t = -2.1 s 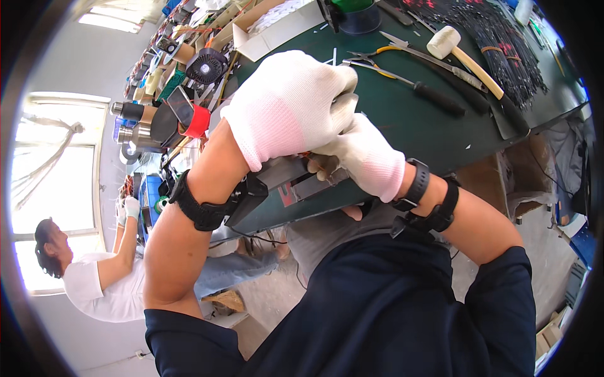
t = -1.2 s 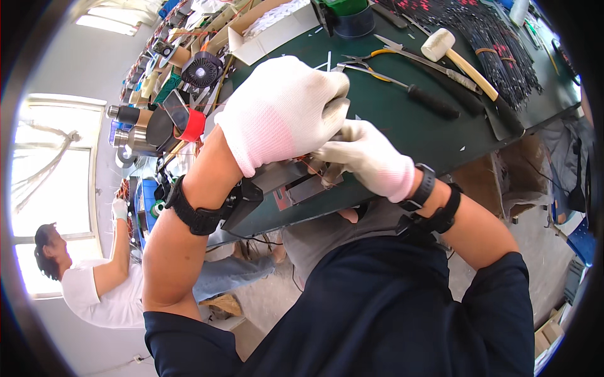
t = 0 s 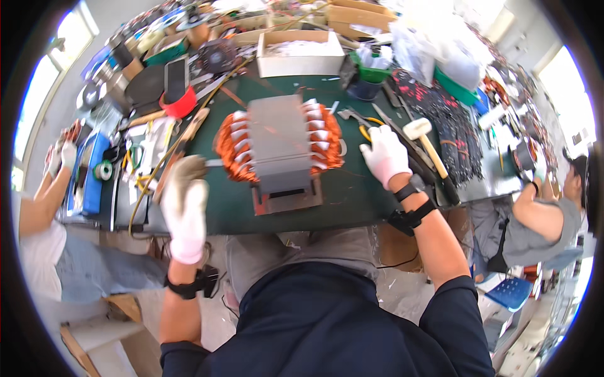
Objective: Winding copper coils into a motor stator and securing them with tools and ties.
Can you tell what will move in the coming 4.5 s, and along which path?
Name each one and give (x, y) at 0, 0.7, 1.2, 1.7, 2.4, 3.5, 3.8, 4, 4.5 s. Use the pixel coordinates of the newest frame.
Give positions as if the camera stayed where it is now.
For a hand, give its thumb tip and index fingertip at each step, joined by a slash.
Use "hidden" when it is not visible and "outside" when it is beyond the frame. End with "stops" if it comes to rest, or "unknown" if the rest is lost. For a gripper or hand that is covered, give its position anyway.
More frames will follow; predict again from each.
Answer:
motor stator with copper coils: (279, 139) (298, 135) (302, 131) (297, 133) (292, 140) (282, 143) stops
yellow-handled needle-nose pliers: (364, 123) (383, 136) (342, 116) (271, 128) (277, 130) (338, 140) (352, 143) (345, 137) (336, 137)
left hand: (202, 181)/(202, 157) (257, 163)/(265, 165) (268, 159)/(272, 140) (273, 160)/(273, 143) (259, 161)/(268, 142) (245, 162)/(254, 155) (241, 164)/(253, 162) stops
right hand: (366, 146)/(373, 138) (389, 119)/(388, 117) (356, 128)/(359, 121) (305, 119)/(309, 116) (293, 141)/(311, 131) (365, 162)/(361, 133) (376, 163)/(373, 128) (371, 154)/(371, 115) (359, 163)/(361, 139)

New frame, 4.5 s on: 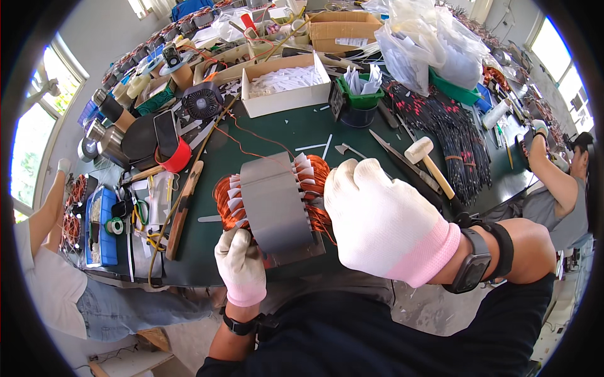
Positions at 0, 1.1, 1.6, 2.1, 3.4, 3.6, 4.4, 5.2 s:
yellow-handled needle-nose pliers: (322, 203) (321, 202) (327, 200) (333, 199) (264, 216) (257, 213) (247, 204) (294, 201)
left hand: (239, 232)/(248, 223) (235, 231)/(245, 227) (236, 233)/(245, 240) (235, 230)/(247, 226) (256, 221)/(263, 207) (259, 220)/(268, 211) (242, 212)/(255, 206) (229, 220)/(240, 220)
right hand: (350, 225)/(349, 199) (356, 215)/(346, 174) (350, 212)/(347, 185) (361, 211)/(359, 192) (287, 215)/(289, 207) (278, 210)/(281, 202) (277, 198)/(282, 193) (365, 223)/(360, 198)

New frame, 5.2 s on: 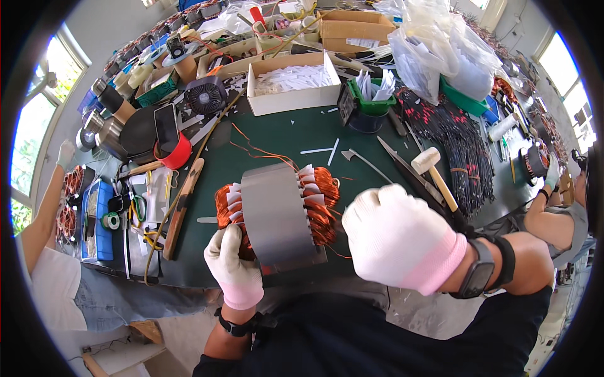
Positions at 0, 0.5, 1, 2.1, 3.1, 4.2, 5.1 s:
yellow-handled needle-nose pliers: (301, 214) (331, 213) (330, 208) (352, 202) (252, 221) (330, 216) (365, 185)
left hand: (230, 226)/(241, 226) (228, 228)/(242, 229) (232, 230)/(242, 221) (242, 233)/(252, 238) (253, 227)/(259, 222) (234, 223)/(243, 221) (245, 223)/(257, 225)
right hand: (371, 238)/(369, 213) (366, 222)/(360, 181) (364, 223)/(361, 197) (376, 210)/(388, 212) (278, 222)/(282, 216) (359, 228)/(361, 210) (359, 210)/(384, 197)

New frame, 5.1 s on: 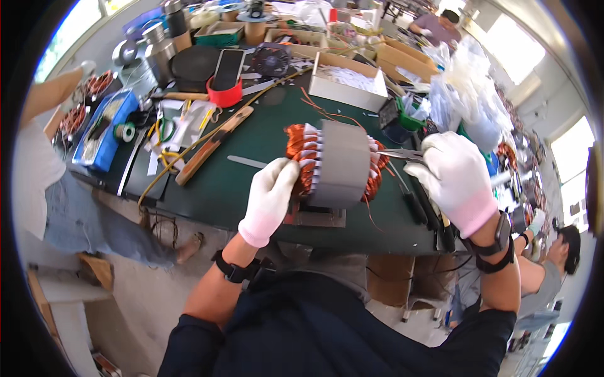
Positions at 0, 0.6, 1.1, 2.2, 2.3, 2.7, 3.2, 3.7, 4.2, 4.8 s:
motor stator with copper coils: (336, 164) (327, 166) (330, 162) (328, 163) (327, 164) (327, 164) (330, 165) (321, 166) stops
yellow-handled needle-nose pliers: (413, 156) (371, 150) (335, 146) (338, 158) (333, 158) (331, 159) (388, 145) (386, 159) (384, 174) (383, 166)
left hand: (295, 165)/(300, 173) (298, 149)/(310, 162) (302, 156)/(305, 168) (304, 154)/(312, 169) (305, 153)/(313, 168) (305, 161)/(314, 169) (299, 163)/(301, 154) (286, 152)/(292, 148) (286, 160)/(292, 155) (289, 156)/(297, 153)
right hand: (404, 172)/(423, 168) (347, 148)/(348, 145) (358, 143)/(363, 142) (358, 162)/(362, 159) (356, 162)/(361, 159) (358, 159)/(363, 158) (412, 155)/(414, 154) (393, 178)/(397, 167) (401, 190)/(408, 162) (405, 178)/(410, 173)

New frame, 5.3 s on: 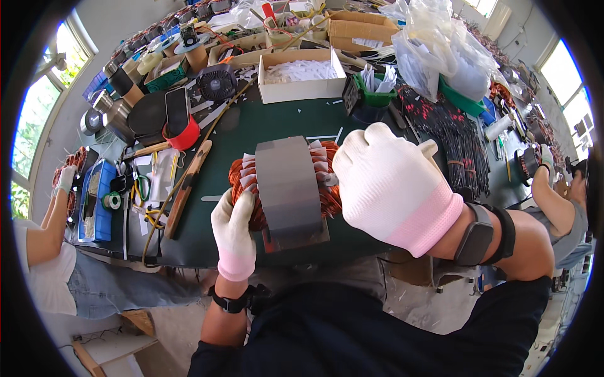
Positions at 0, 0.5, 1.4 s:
yellow-handled needle-nose pliers: (332, 178) (334, 170) (282, 185)
left hand: (247, 191)/(255, 180) (239, 182)/(251, 179) (249, 190)/(263, 183)
right hand: (358, 190)/(361, 172) (365, 172)/(371, 172) (318, 188)/(321, 183)

